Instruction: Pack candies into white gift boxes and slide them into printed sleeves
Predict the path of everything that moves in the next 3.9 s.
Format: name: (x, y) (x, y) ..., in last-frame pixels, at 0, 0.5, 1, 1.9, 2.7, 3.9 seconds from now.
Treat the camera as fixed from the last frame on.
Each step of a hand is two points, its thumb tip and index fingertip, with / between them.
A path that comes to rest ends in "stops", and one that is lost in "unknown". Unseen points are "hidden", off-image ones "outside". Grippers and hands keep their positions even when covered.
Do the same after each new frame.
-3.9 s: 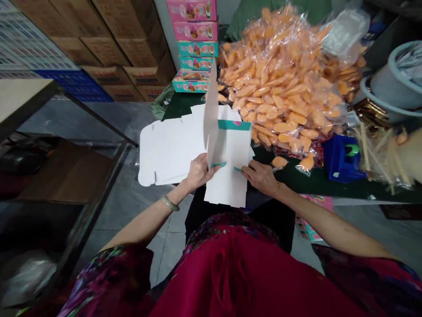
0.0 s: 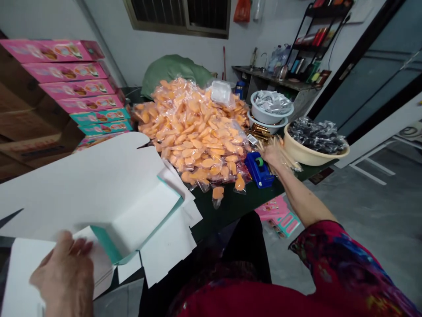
white and teal gift box: hidden (140, 205) (151, 196) (134, 209) (133, 205) (133, 205)

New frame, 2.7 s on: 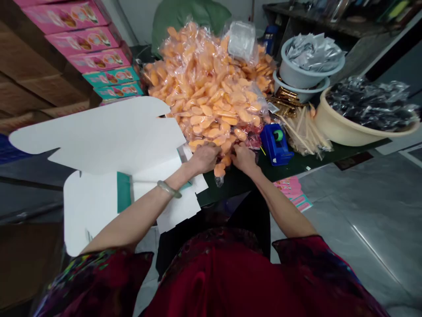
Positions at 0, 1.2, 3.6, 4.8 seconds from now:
wrapped round black piece: hidden hidden (306, 114) (182, 172)
left hand: (216, 157)/(221, 155) (147, 211)/(146, 206) (156, 205)/(157, 201) (166, 182)/(162, 190)
right hand: (233, 152)/(232, 150) (211, 133)/(204, 130) (291, 116)/(288, 110) (181, 169)/(178, 164)

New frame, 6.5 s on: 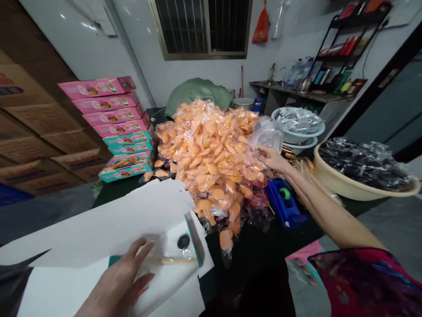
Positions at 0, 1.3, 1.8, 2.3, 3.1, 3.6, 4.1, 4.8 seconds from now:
clear bag of foil trays: (267, 137) hidden (253, 127) (257, 130) (265, 137) stops
foil tray: hidden hidden hidden (301, 165) (233, 221) (234, 247) (211, 232) (213, 226)
foil tray: hidden hidden hidden hidden hidden (246, 249) (256, 129) hidden

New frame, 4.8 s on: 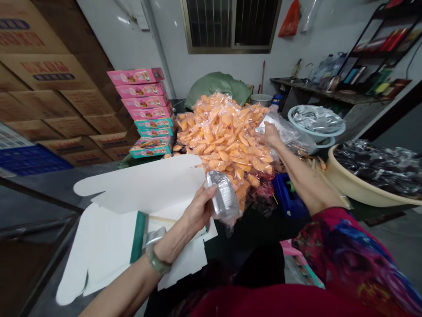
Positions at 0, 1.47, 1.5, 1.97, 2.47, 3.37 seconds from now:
foil tray: (223, 195) (216, 217) (215, 217) (174, 212) (188, 213) (202, 217)
foil tray: hidden (225, 218) (224, 219) (202, 205) (261, 173) (259, 135)
left hand: (219, 186)/(221, 182) (219, 214)/(228, 207) (219, 214)/(227, 206) (189, 213)/(176, 192) (192, 230)/(181, 199) (204, 231)/(205, 206)

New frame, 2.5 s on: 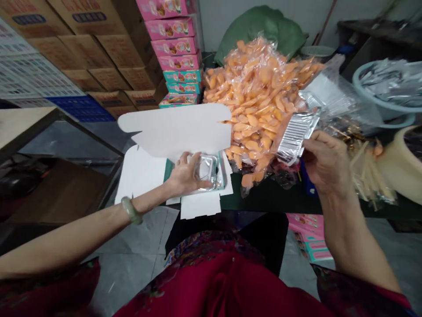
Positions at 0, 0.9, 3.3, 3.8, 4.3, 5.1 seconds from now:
foil tray: (206, 170) (219, 177) (210, 175) stops
foil tray: (297, 137) (298, 103) (305, 103) stops
gold foil packet: hidden hidden hidden hidden (269, 162) (184, 174)
left hand: (209, 184)/(201, 157) (219, 188)/(223, 168) (185, 203)/(188, 195) (187, 202)/(188, 193) (180, 199)/(177, 188) (175, 196)/(174, 196)
right hand: (294, 142)/(302, 151) (291, 103)/(297, 103) (298, 159)/(295, 151) (326, 131)/(332, 132) (260, 160)/(258, 155) (265, 171)/(264, 161)

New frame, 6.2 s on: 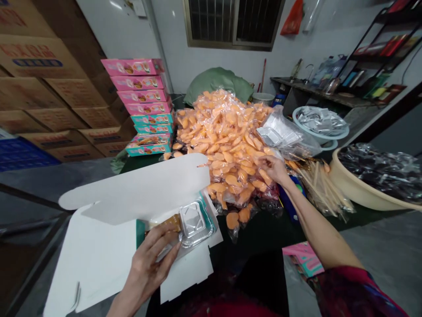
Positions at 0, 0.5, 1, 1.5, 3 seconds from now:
gold foil packet: (168, 226) (159, 233) stops
wrapped orange candy: hidden (215, 191) (175, 251) (176, 251) (160, 256)
wrapped orange candy: (265, 175) (236, 215) (169, 216) hidden (158, 224)
left hand: (177, 241)/(182, 237) (213, 202)/(211, 181) (167, 250)/(178, 241) (169, 253)/(177, 247) (115, 250)/(114, 243)
right hand: (259, 164)/(257, 160) (221, 203)/(219, 195) (156, 206)/(150, 205) (149, 227)/(131, 225) (198, 216)/(199, 211)

